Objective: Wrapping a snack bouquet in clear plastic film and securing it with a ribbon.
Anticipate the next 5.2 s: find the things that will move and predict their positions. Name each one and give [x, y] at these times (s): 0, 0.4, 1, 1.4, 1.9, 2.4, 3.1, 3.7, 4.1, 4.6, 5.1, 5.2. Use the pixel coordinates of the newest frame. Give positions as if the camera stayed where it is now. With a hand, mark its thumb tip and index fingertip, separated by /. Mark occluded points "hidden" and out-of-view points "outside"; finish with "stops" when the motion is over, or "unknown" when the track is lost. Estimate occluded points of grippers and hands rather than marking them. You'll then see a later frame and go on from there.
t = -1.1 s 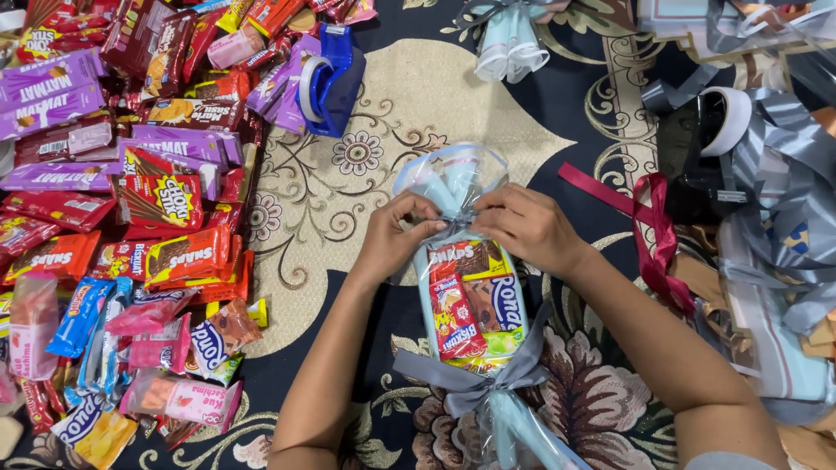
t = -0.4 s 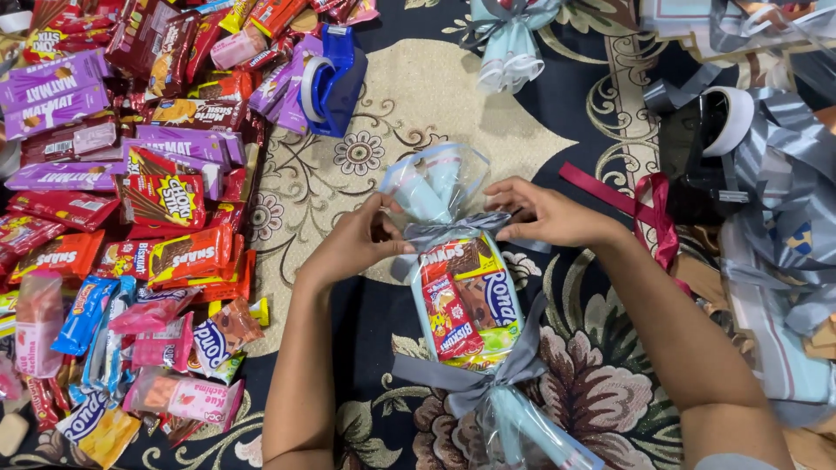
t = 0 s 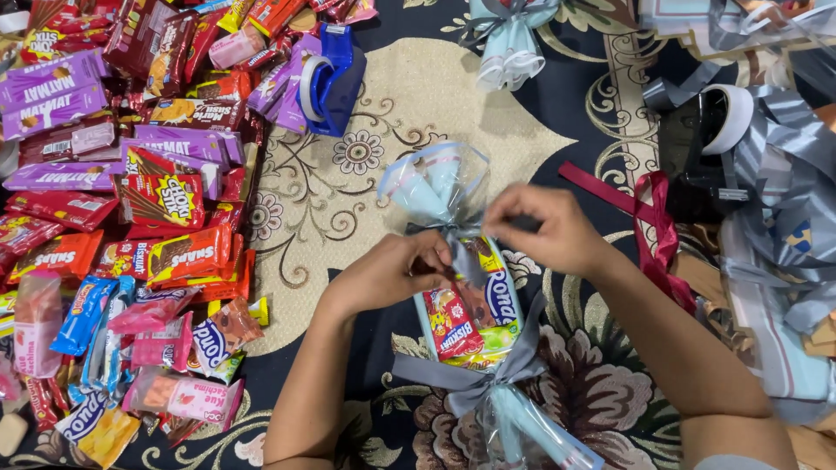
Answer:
wrapped snack bouquet: [468, 303] [465, 300] [467, 302] [464, 300] [463, 302] [464, 306] [465, 304] [518, 296] [565, 253] [570, 270] stops
grey satin ribbon: [456, 235] [450, 231] [439, 239] [443, 232] [446, 231] [449, 242] [445, 236] [520, 223] [562, 183] [583, 197] stops
left hand: [444, 286]/[449, 270] [379, 228]/[378, 231] [438, 280]/[428, 264] [421, 230]/[408, 233] [415, 230]/[402, 223] [435, 262]/[444, 252] [420, 301]/[405, 291] [492, 292]/[466, 260] [527, 245]/[505, 228] [541, 249]/[515, 223] [545, 257]/[522, 209] [542, 260]/[524, 211]
right hand: [490, 236]/[488, 226] [504, 195]/[502, 201] [444, 254]/[436, 243] [454, 264]/[456, 259] [460, 299]/[467, 282] [470, 252]/[457, 237] [519, 294]/[507, 269] [680, 231]/[681, 223] [649, 245]/[641, 225] [627, 251]/[625, 246] [740, 232]/[737, 229] outside

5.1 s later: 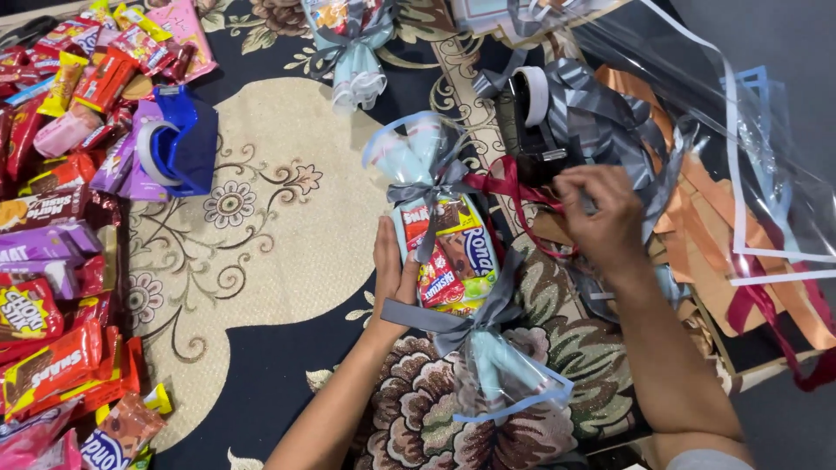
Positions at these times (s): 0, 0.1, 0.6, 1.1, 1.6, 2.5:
clear plastic film sheet with white border: [692, 111] [692, 111] [673, 129] [648, 138] [642, 161] [642, 161]
black box lid: hidden hidden [717, 114] [717, 114] [711, 121] outside
right hand: [564, 183]/[561, 182] [630, 163]/[638, 159] [724, 180]/[722, 176] [668, 172]/[675, 174] [738, 185]/[763, 184] outside

